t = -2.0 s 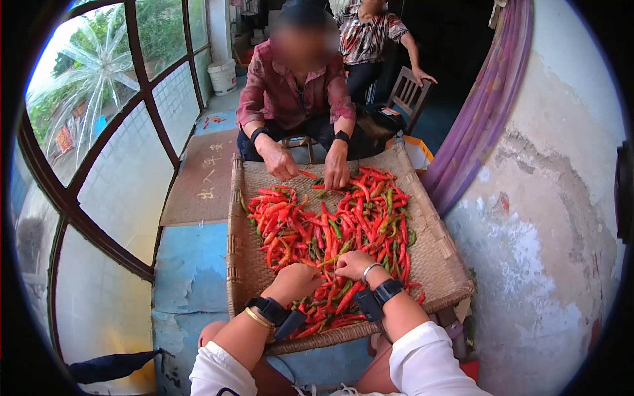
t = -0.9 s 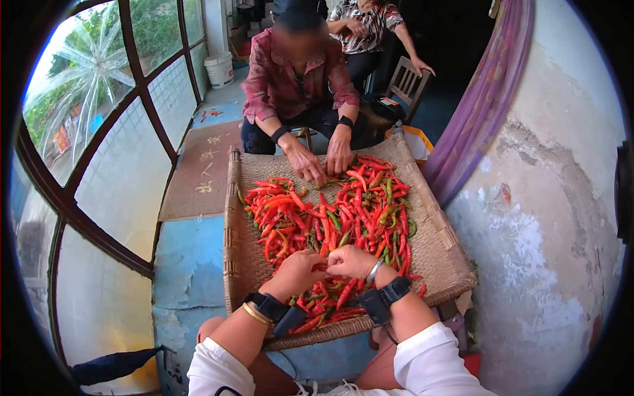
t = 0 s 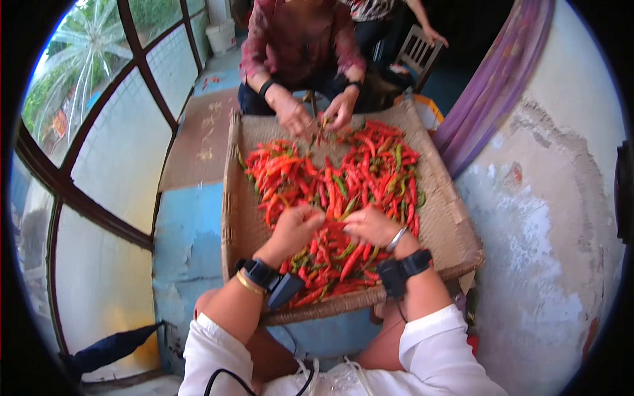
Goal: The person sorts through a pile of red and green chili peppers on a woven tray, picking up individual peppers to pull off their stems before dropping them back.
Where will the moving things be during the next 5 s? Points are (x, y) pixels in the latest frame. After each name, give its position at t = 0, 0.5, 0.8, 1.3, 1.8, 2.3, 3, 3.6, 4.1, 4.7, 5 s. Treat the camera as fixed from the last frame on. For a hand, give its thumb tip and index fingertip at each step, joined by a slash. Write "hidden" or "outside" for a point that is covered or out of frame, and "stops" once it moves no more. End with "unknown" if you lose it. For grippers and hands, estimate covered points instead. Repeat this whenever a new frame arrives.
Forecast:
red chili pepper: (335, 226) (325, 166) hidden hidden hidden hidden hidden hidden hidden hidden hidden
curved red chili pepper: hidden hidden (314, 218) (312, 164) hidden hidden hidden hidden hidden hidden hidden
red chili pepper: hidden hidden hidden hidden hidden hidden (328, 224) (299, 180) hidden hidden hidden
yellow-green chili pepper: hidden hidden hidden hidden hidden hidden hidden (353, 215) (344, 214) (302, 178) (320, 179)
left hand: (323, 218)/(323, 219) (315, 223)/(312, 224) (320, 216)/(319, 222) (308, 200)/(312, 203) (318, 216)/(320, 215) (322, 222)/(322, 221) (338, 238)/(331, 225) (317, 207)/(316, 203) (333, 237)/(332, 239) (304, 199)/(304, 191) (328, 220)/(331, 216)
right hand: (346, 228)/(347, 234) (350, 189)/(348, 173) (318, 238)/(318, 234) (342, 197)/(339, 192) (348, 230)/(344, 226) (353, 230)/(352, 226) (330, 220)/(330, 219) (338, 220)/(336, 219) (339, 210)/(335, 219) (372, 187)/(375, 184) (375, 209)/(377, 194)

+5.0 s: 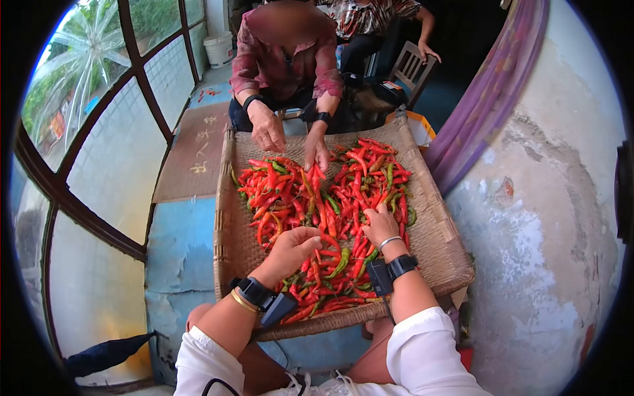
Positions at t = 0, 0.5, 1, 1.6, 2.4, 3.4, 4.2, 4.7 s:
bent red chili pepper: hidden hidden (324, 224) (326, 228) (326, 237) hidden hidden hidden
small red chili pepper: hidden hidden hidden hidden hidden (309, 244) (306, 245) (274, 201)
left hand: (318, 239)/(321, 235) (320, 243)/(322, 240) (324, 246)/(322, 239) (313, 240)/(311, 249) (316, 248)/(313, 255) (307, 244)/(306, 230) (304, 251)/(305, 240) (288, 213)/(282, 209)
right hand: (365, 227)/(368, 211) (364, 225)/(365, 221) (341, 225)/(342, 227) (340, 226)/(340, 230) (346, 223)/(344, 227) (324, 246)/(320, 244) (318, 260)/(316, 255) (342, 222)/(338, 219)

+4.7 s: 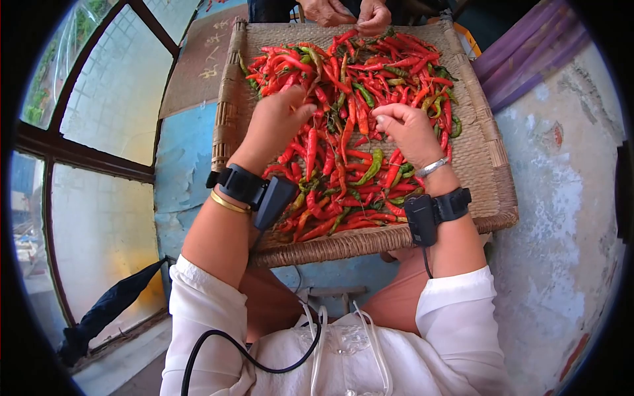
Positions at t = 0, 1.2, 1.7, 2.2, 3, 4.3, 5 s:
long red chili pepper: hidden (342, 138) (361, 104) (355, 116) hidden hidden hidden
left hand: (310, 98)/(301, 94) (323, 123)/(320, 121) (343, 173)/(343, 168) (317, 101)/(318, 96) (342, 142)/(339, 135) (335, 122)/(332, 120) (340, 114)/(348, 130)
right hand: (382, 116)/(375, 111) (359, 159)/(367, 161) (360, 129)/(363, 141) (363, 143)/(370, 150) (397, 127)/(411, 130) (355, 127)/(372, 119) (361, 124)/(367, 133)

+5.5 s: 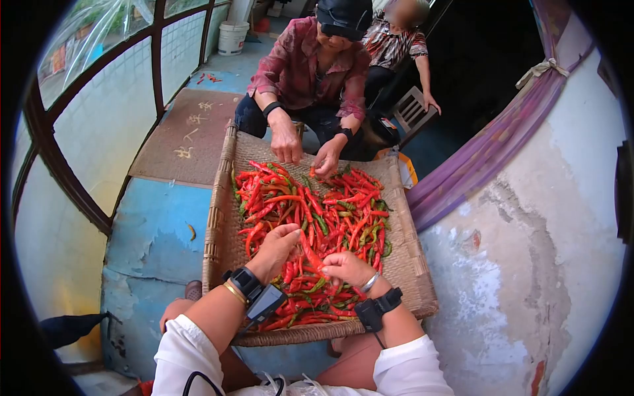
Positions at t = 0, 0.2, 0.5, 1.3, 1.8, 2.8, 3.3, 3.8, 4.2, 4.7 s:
orange-red chili pepper: (312, 253) (321, 218) hidden hidden hidden hidden hidden hidden hidden hidden
straight red chili pepper: hidden hidden hidden (316, 273) (331, 257) hidden hidden hidden hidden hidden
red chili pepper: hidden hidden hidden hidden hidden hidden (333, 266) (319, 265) (314, 262) hidden
left hand: (301, 231)/(301, 230) (297, 230)/(296, 226) (300, 232)/(298, 227) (315, 275)/(321, 266) (306, 271)/(304, 264) (294, 298)/(297, 290) (324, 284)/(319, 274) (326, 283)/(315, 275) (317, 268)/(319, 266) (298, 228)/(291, 213)
right hand: (323, 269)/(324, 274) (325, 224)/(324, 227) (308, 237)/(313, 241) (318, 279)/(322, 282) (354, 255)/(352, 262) (337, 292)/(337, 284) (320, 272)/(323, 274) (317, 264)/(315, 272) (318, 269)/(316, 273) (325, 264)/(322, 267)

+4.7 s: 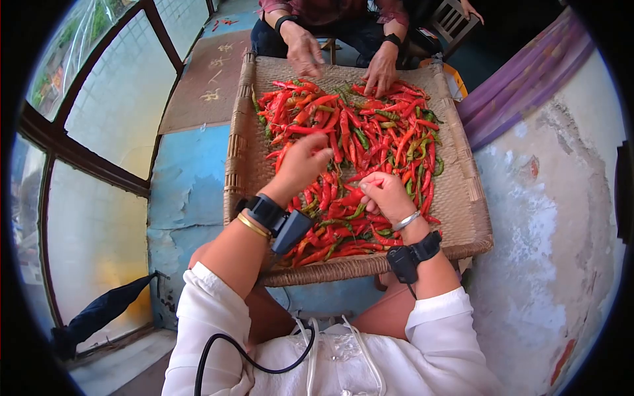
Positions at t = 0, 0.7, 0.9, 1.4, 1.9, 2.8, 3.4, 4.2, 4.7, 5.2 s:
plump red chili pepper: hidden hidden hidden hidden hidden (363, 196) (371, 219) (371, 188) hidden hidden
green chili pepper: hidden hidden hidden hidden hidden hidden hidden hidden (372, 187) (372, 171)
left hand: (326, 142)/(318, 126) (339, 149)/(338, 150) (337, 222)/(333, 216) (333, 204)/(333, 195) (326, 207)/(331, 195) (367, 216)/(362, 221) (350, 235)/(342, 242) (361, 199)/(356, 210) (367, 194)/(358, 184) (365, 178)/(357, 180)
right hand: (363, 184)/(360, 187) (372, 192)/(372, 190) (363, 221)/(363, 219) (373, 214)/(378, 206) (382, 212)/(382, 210) (363, 193)/(362, 198) (388, 208)/(383, 210) (420, 198)/(412, 194) (453, 194)/(444, 192) (437, 193)/(428, 193)

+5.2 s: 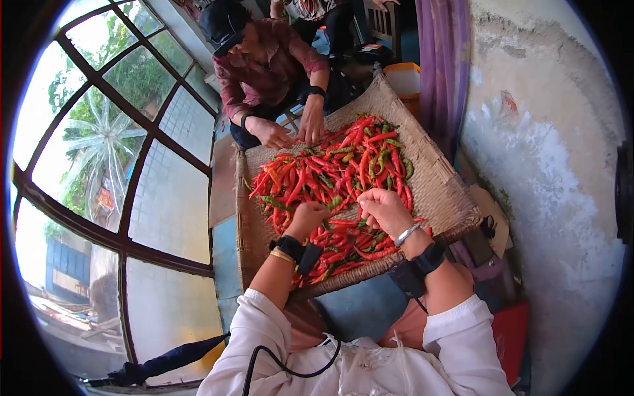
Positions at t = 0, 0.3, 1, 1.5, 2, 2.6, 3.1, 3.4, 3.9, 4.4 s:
green chili pepper: (334, 204) (312, 186) hidden hidden hidden hidden hidden hidden hidden hidden
orange-red chili pepper: hidden hidden (364, 161) (366, 167) (333, 183) hidden hidden hidden hidden hidden
short orange chili pepper: hidden hidden hidden hidden hidden hidden (364, 200) (328, 189) (319, 178) hidden
left hand: (329, 211)/(326, 215) (313, 178)/(315, 177) (366, 174)/(357, 156) (362, 179)/(364, 187) (332, 196)/(332, 202) (378, 203)/(371, 197) (360, 212)/(358, 210) (323, 198)/(323, 201) (310, 184)/(312, 188) (335, 189)/(326, 186)
right hand: (362, 201)/(359, 204) (365, 194)/(362, 196) (388, 169)/(383, 173) (375, 180)/(376, 176) (367, 186)/(365, 187) (395, 166)/(390, 167) (393, 172)/(388, 177) (393, 173)/(388, 177) (376, 181)/(373, 185) (375, 180)/(372, 184)

